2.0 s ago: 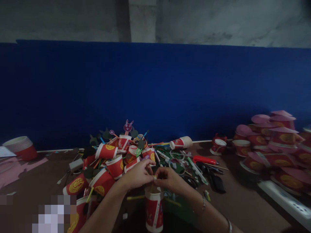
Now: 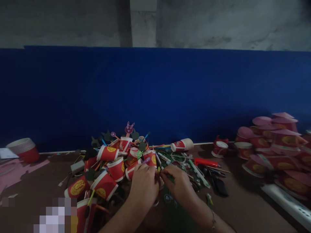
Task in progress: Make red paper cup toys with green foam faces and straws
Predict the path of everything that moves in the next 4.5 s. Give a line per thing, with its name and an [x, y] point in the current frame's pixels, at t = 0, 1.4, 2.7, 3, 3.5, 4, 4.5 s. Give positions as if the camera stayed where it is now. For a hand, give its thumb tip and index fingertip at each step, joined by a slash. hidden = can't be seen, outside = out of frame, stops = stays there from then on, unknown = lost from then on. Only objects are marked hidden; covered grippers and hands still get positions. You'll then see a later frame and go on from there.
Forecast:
red paper cup with yellow straws: [156, 195] [162, 197] [155, 190] [154, 185] [154, 191] [158, 192] [163, 200]
round green foam face: hidden hidden [172, 191] [172, 191] [170, 182] [168, 173] [165, 163]
left hand: [154, 175]/[156, 177] [156, 177]/[159, 179] [155, 170]/[155, 164] [154, 171]/[156, 166] [158, 171]/[157, 170] [158, 176]/[158, 170] [162, 182]/[163, 175]
right hand: [162, 173]/[161, 177] [166, 174]/[164, 179] [180, 169]/[178, 169] [180, 172]/[176, 171] [181, 187]/[175, 185] [183, 179]/[179, 179] [170, 162]/[167, 161]

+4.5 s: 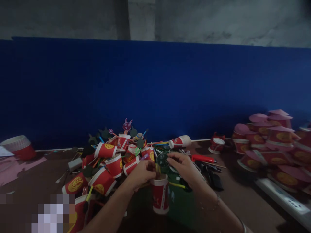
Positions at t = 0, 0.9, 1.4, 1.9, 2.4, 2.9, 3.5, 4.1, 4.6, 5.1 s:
red paper cup with yellow straws: [160, 195] [161, 200] [161, 202] [161, 202] [162, 195] [166, 195] [165, 194] [156, 196] [153, 208] [155, 203]
round green foam face: [163, 159] [161, 167] [161, 167] [160, 166] [159, 163] [159, 163] [159, 163] [153, 165] [152, 172] hidden
left hand: [159, 178]/[161, 171] [163, 181]/[167, 174] [163, 182]/[168, 174] [165, 174]/[165, 173] [166, 168]/[163, 169] [166, 168]/[163, 167] [165, 167]/[162, 167] [159, 171]/[157, 167] [154, 178]/[155, 171] [159, 176]/[164, 159]
right hand: [167, 158]/[164, 157] [166, 163]/[161, 161] [166, 162]/[161, 162] [166, 163]/[160, 163] [164, 165]/[167, 170] [165, 165]/[169, 172] [165, 167]/[168, 172] [170, 165]/[166, 168] [183, 170]/[178, 169] [169, 163]/[167, 165]

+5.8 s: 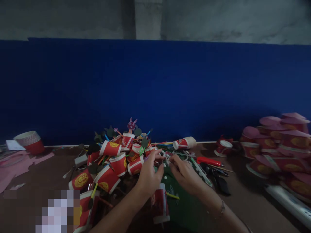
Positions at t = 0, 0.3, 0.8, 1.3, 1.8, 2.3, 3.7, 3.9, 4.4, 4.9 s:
left hand: [162, 165]/[164, 152] [162, 167]/[167, 164] [163, 165]/[167, 167] [160, 162]/[161, 164] [161, 167]/[162, 168] [163, 163]/[163, 164] [168, 168]/[163, 163] [166, 167]/[163, 164] [167, 166]/[162, 166] [169, 169]/[163, 167]
right hand: [171, 164]/[170, 167] [170, 164]/[168, 168] [169, 167]/[170, 172] [178, 165]/[176, 167] [177, 185]/[171, 184] [171, 162]/[170, 159] [172, 160]/[170, 158] [171, 161]/[170, 158] [170, 162]/[169, 159] [170, 167]/[167, 159]

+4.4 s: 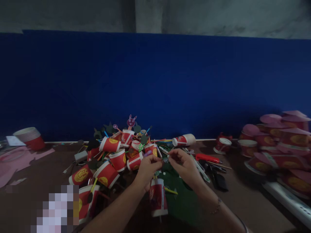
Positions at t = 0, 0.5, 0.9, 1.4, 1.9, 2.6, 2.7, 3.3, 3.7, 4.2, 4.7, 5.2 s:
small green foam ear piece: [165, 161] [165, 161] [164, 161] [164, 159] [164, 159] [164, 160] [164, 160] [164, 160] [164, 160] [172, 153] [167, 156] [168, 157]
left hand: [166, 162]/[161, 163] [167, 165]/[162, 163] [169, 165]/[162, 158] [165, 162]/[163, 157] [164, 161]/[165, 165] [163, 161]/[163, 166] [163, 161]/[164, 167] [164, 161]/[164, 167] [161, 162]/[163, 166] [160, 158]/[160, 164] [152, 157]/[159, 156] [152, 169]/[154, 166]
right hand: [169, 158]/[168, 156] [169, 163]/[166, 155] [169, 161]/[167, 154] [170, 160]/[170, 152] [169, 161]/[168, 154] [169, 162]/[167, 155] [169, 163]/[167, 155] [170, 163]/[166, 155] [168, 162]/[166, 155] [173, 155]/[173, 149] [172, 158]/[168, 156] [172, 160]/[166, 154]

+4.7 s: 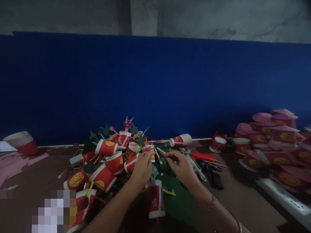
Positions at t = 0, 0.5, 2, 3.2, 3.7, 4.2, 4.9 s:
red paper cup with yellow straws: [155, 199] [156, 200] [158, 210] [160, 208] stops
round green foam face: [155, 172] [155, 171] [161, 172] [159, 176] stops
small green foam ear piece: [164, 157] [165, 158] [162, 164] hidden hidden hidden hidden
left hand: [149, 158]/[156, 157] [150, 170]/[152, 167] [161, 175]/[160, 173] [149, 176]/[152, 171] [150, 163]/[150, 171] [160, 170]/[164, 164] [157, 164]/[160, 165]
right hand: [169, 158]/[165, 157] [169, 160]/[162, 155] [168, 169]/[158, 159] [174, 175]/[165, 173] [175, 186]/[172, 188] [169, 168]/[165, 169] [179, 166]/[178, 168]

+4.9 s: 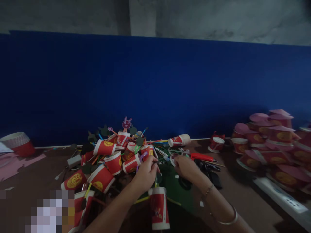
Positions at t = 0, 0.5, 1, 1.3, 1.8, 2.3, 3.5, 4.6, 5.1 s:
small green foam ear piece: [158, 164] [153, 159] [160, 161] [158, 162] [161, 161] [161, 164] [168, 162] [158, 166] hidden
left hand: [156, 164]/[159, 165] [155, 162]/[157, 162] [160, 168]/[164, 157] [160, 164]/[161, 162] [160, 163]/[161, 162] [161, 162]/[159, 163] [156, 159]/[157, 160] [159, 175]/[158, 176] [164, 164]/[161, 165]
right hand: [178, 166]/[176, 168] [165, 162]/[165, 164] [168, 163]/[166, 165] [166, 165]/[165, 168] [165, 164]/[167, 172] [164, 162]/[166, 171] [165, 161]/[162, 163] [161, 166]/[157, 166] [164, 159]/[164, 162]

